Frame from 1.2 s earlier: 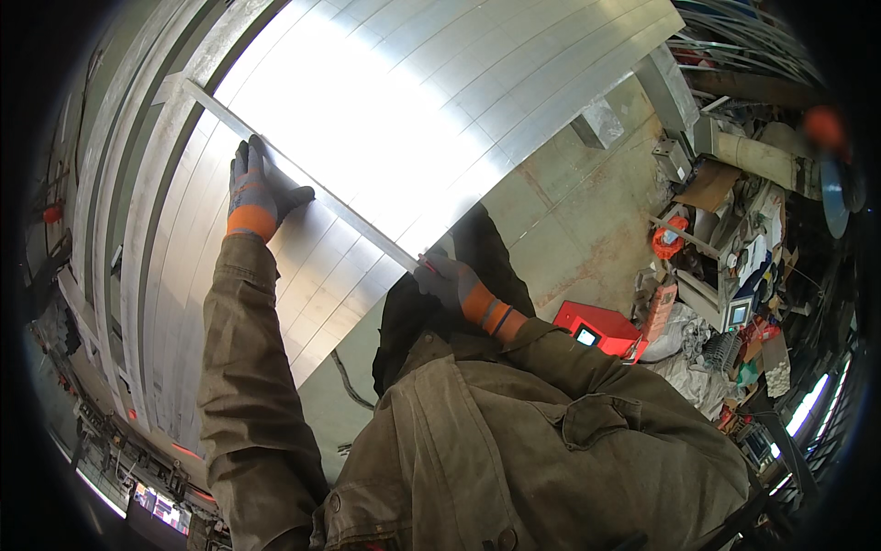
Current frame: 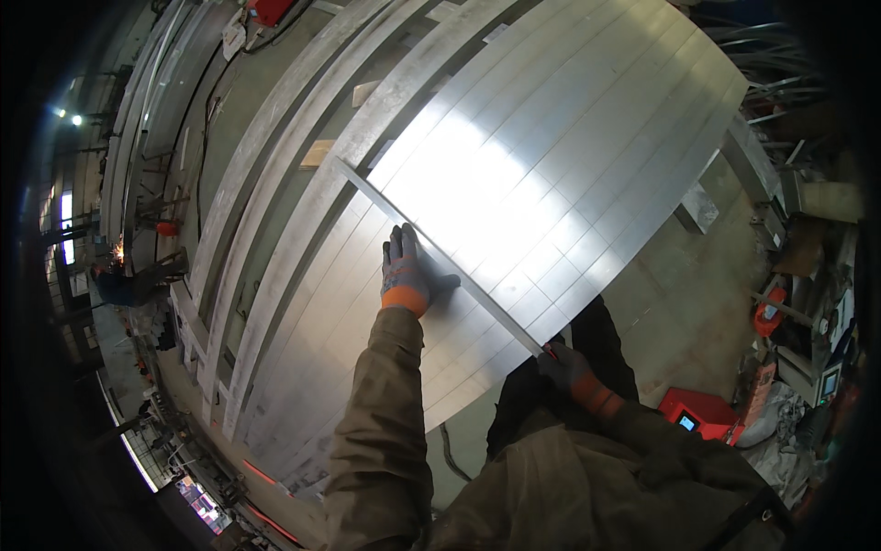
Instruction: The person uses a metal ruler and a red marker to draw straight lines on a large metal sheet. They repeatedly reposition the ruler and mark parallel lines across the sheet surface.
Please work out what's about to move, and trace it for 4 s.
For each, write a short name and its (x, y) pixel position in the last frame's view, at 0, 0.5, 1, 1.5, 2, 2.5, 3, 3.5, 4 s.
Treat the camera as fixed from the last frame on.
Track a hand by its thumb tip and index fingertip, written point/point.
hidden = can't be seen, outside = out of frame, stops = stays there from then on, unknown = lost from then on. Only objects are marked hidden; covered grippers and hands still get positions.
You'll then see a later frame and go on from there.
red marker pencil: (551, 353) (550, 353) (550, 353) (547, 354) (550, 354) (563, 350) (454, 208) (408, 194) (441, 217)
right hand: (539, 358)/(541, 363) (538, 358)/(539, 362) (538, 359)/(539, 363) (535, 359)/(534, 356) (536, 358)/(538, 361) (554, 354)/(558, 350) (440, 212)/(436, 200) (403, 199)/(398, 187) (438, 224)/(435, 216)

